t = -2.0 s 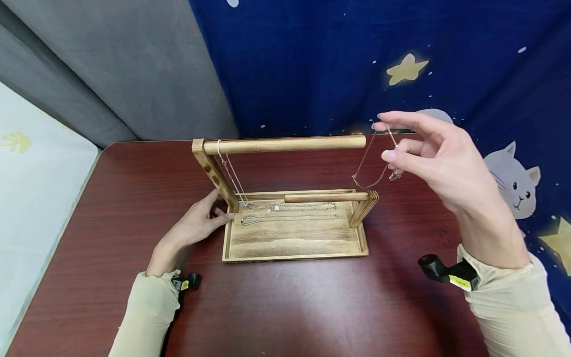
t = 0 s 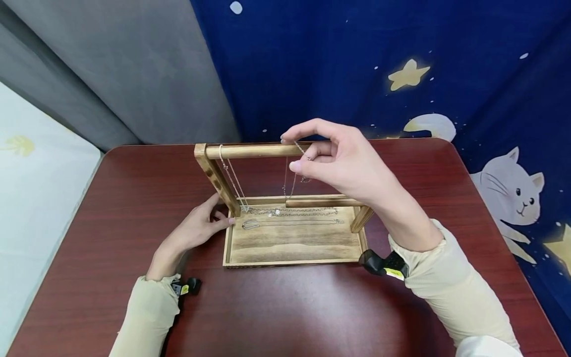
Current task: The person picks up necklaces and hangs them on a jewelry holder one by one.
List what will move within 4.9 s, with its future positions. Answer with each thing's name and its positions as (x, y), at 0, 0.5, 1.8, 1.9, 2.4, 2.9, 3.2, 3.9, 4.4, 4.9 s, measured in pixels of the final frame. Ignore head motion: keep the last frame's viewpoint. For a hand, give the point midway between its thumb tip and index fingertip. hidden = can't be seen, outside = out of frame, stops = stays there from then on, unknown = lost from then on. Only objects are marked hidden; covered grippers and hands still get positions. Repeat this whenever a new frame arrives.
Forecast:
thin rose-gold chain necklace: (294, 176) (283, 179) (258, 184) (258, 184) (255, 176) (247, 173) (241, 174) (246, 174) stops
right hand: (283, 152) (267, 154) (237, 166) (239, 168) (239, 182) (232, 180) (224, 179) (232, 189) (247, 188) (265, 184)

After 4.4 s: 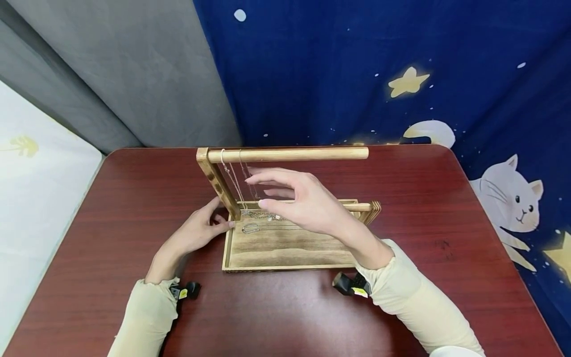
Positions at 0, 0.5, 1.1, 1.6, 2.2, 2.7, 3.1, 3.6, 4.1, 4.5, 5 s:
right hand: (248, 192) (267, 188) (282, 192) (295, 201) (302, 217) (306, 228) (308, 234) (309, 231) (306, 229) stops

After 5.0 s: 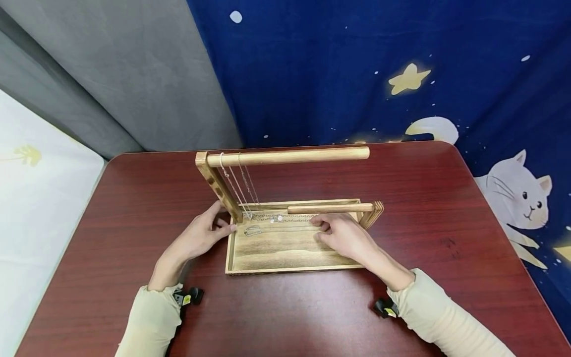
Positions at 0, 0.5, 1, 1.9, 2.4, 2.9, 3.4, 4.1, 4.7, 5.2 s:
thin silver pendant necklace: (290, 229) (291, 229) (290, 230) (289, 232) (288, 233) (286, 234) (286, 236) (291, 243) (302, 247) (315, 252)
right hand: (308, 229) (308, 233) (307, 238) (305, 234) (302, 234) (295, 233) (294, 234) (294, 242) (298, 244) (309, 241)

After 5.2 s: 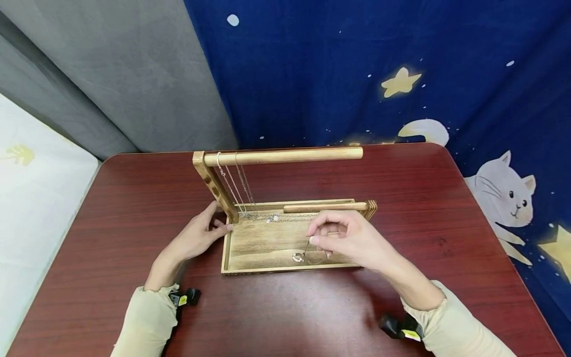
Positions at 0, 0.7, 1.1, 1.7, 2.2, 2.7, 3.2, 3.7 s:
thin silver pendant necklace: (310, 248) (330, 239) (338, 228) (372, 220) (404, 206) (403, 189) (389, 172) (366, 166)
right hand: (305, 239) (330, 229) (353, 220) (393, 202) (429, 186) (422, 162) (401, 139) (377, 128)

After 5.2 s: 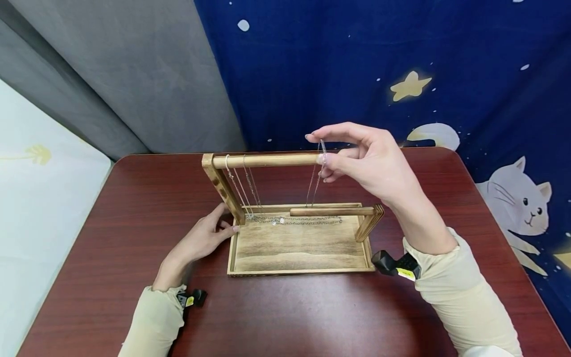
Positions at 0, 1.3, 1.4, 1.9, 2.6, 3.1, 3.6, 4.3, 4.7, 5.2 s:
thin silver pendant necklace: (317, 178) (281, 190) (279, 191) (271, 191) (276, 188) stops
right hand: (312, 147) (267, 165) (264, 167) (260, 177) (270, 190) (285, 193) (301, 209) (314, 233) (311, 240) (310, 234)

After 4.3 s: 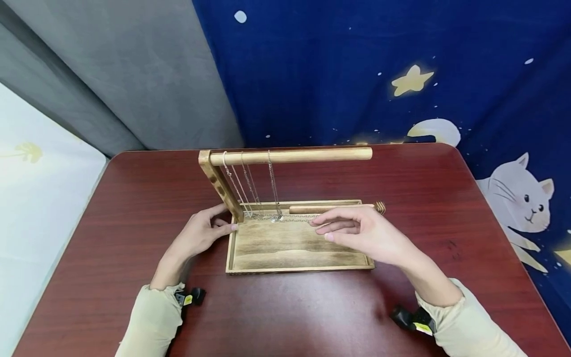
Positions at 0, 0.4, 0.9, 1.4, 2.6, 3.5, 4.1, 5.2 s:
chunky chain necklace with white charm: (292, 218) (292, 218) (292, 218) (292, 218) (291, 219) (290, 221) (291, 224) (298, 231)

